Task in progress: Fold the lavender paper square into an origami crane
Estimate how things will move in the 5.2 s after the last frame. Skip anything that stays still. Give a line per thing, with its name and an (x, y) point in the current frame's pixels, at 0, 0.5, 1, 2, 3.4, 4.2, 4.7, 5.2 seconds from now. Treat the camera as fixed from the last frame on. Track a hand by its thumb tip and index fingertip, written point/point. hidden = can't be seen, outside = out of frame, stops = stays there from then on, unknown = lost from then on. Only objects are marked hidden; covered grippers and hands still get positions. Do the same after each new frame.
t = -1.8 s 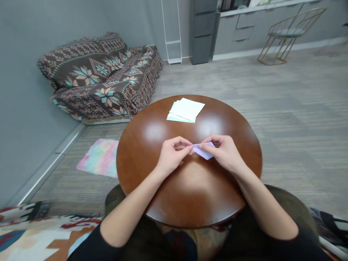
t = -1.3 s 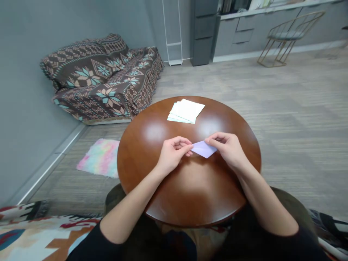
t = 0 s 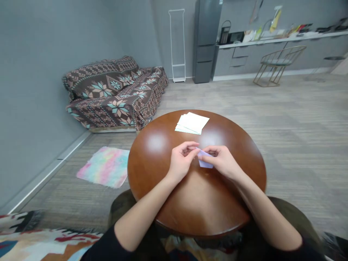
lavender origami paper: (205, 159) (204, 160) (199, 151) (203, 155) (211, 162) (207, 155) (204, 149) (212, 143)
left hand: (200, 150)/(198, 146) (199, 150)/(195, 147) (190, 142)/(185, 140) (194, 146)/(194, 146) (204, 153)/(199, 151) (199, 149)/(195, 152) (194, 143)/(191, 146) (208, 156)/(202, 157)
right hand: (199, 156)/(200, 157) (195, 154)/(199, 160) (197, 160)/(200, 164) (198, 154)/(202, 159) (202, 154)/(203, 158) (207, 149)/(208, 152) (212, 144)/(213, 142) (208, 148)/(213, 143)

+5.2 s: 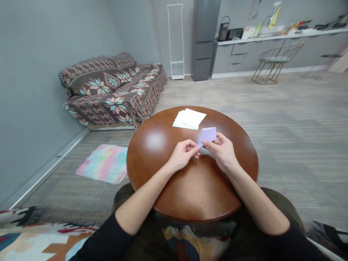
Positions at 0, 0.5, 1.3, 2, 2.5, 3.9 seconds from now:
lavender origami paper: (207, 136) (204, 136) (203, 142) (199, 143) (199, 140) (192, 141)
left hand: (203, 148)/(197, 150) (197, 145)/(193, 147) (193, 140)/(191, 139) (191, 141)/(187, 138) (198, 144)/(194, 146) (196, 144)/(193, 137)
right hand: (203, 141)/(208, 137) (211, 136)/(216, 134) (211, 140)/(207, 141) (197, 151)/(197, 145) (200, 145)/(205, 145) (195, 150)/(197, 148)

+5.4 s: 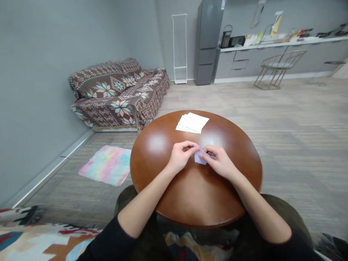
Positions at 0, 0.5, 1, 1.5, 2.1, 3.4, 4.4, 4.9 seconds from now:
lavender origami paper: (200, 156) (205, 157) (209, 151) (208, 142) (202, 150) (199, 153) stops
right hand: (199, 154)/(202, 160) (201, 152)/(201, 155) (208, 144)/(210, 147) (208, 144)/(213, 143) (208, 146)/(204, 144) (206, 145)/(206, 152) (201, 151)/(202, 153) (200, 152)/(204, 157)

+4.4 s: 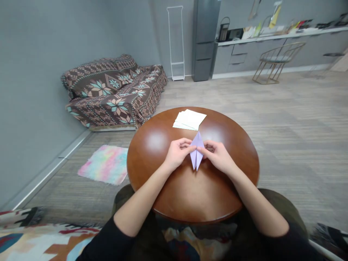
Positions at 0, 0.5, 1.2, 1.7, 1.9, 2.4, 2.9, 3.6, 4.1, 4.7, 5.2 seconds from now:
lavender origami paper: (197, 151) (196, 152) (197, 143) (197, 144) (198, 145) (197, 151) (198, 146) (196, 145) (198, 149) (200, 148) (199, 141)
left hand: (199, 147)/(195, 145) (197, 143)/(194, 150) (197, 145)/(191, 139) (196, 145)/(193, 142) (195, 146)/(195, 145) (196, 144)/(194, 152) (198, 148)/(192, 139) (195, 144)/(188, 141) (198, 146)/(193, 146) (200, 150)/(196, 148) (200, 149)/(196, 144)
right hand: (197, 148)/(199, 150) (196, 150)/(200, 154) (203, 144)/(202, 139) (203, 145)/(206, 146) (204, 146)/(202, 146) (203, 143)/(201, 153) (198, 148)/(207, 142) (200, 145)/(204, 144) (200, 144)/(200, 148) stops

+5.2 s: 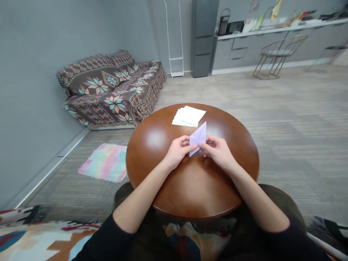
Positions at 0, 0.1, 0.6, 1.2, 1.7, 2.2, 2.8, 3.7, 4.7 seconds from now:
lavender origami paper: (198, 138) (200, 137) (203, 142) (203, 139) (194, 135) (195, 137) (198, 139) (193, 144) (200, 133)
left hand: (199, 146)/(195, 141) (199, 145)/(197, 146) (200, 148)/(196, 153) (197, 143)/(194, 141) (190, 137)/(184, 130) (193, 140)/(188, 135) (196, 141)/(187, 127) (196, 141)/(192, 136) (195, 141)/(185, 122)
right hand: (197, 143)/(200, 146) (198, 144)/(198, 144) (199, 145)/(198, 143) (205, 137)/(207, 136) (203, 139)/(207, 139) (204, 143)/(201, 143) (203, 140)/(202, 140) (198, 145)/(198, 146) (208, 137)/(211, 136)

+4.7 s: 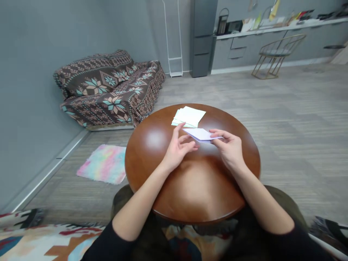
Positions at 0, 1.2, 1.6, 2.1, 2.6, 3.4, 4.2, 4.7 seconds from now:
lavender origami paper: (201, 135) (195, 139) stops
left hand: (195, 142)/(185, 124) (197, 143)/(195, 144) (197, 143)/(195, 144) (196, 142)/(191, 144) (195, 142)/(190, 144) (196, 141)/(191, 144) (197, 142)/(176, 124) (197, 144)/(185, 128)
right hand: (209, 138)/(211, 138) (201, 146)/(202, 147) (200, 145)/(204, 148) (200, 144)/(207, 148) (200, 144)/(207, 148) (200, 144)/(206, 147) (202, 143)/(212, 138) (203, 143)/(212, 137)

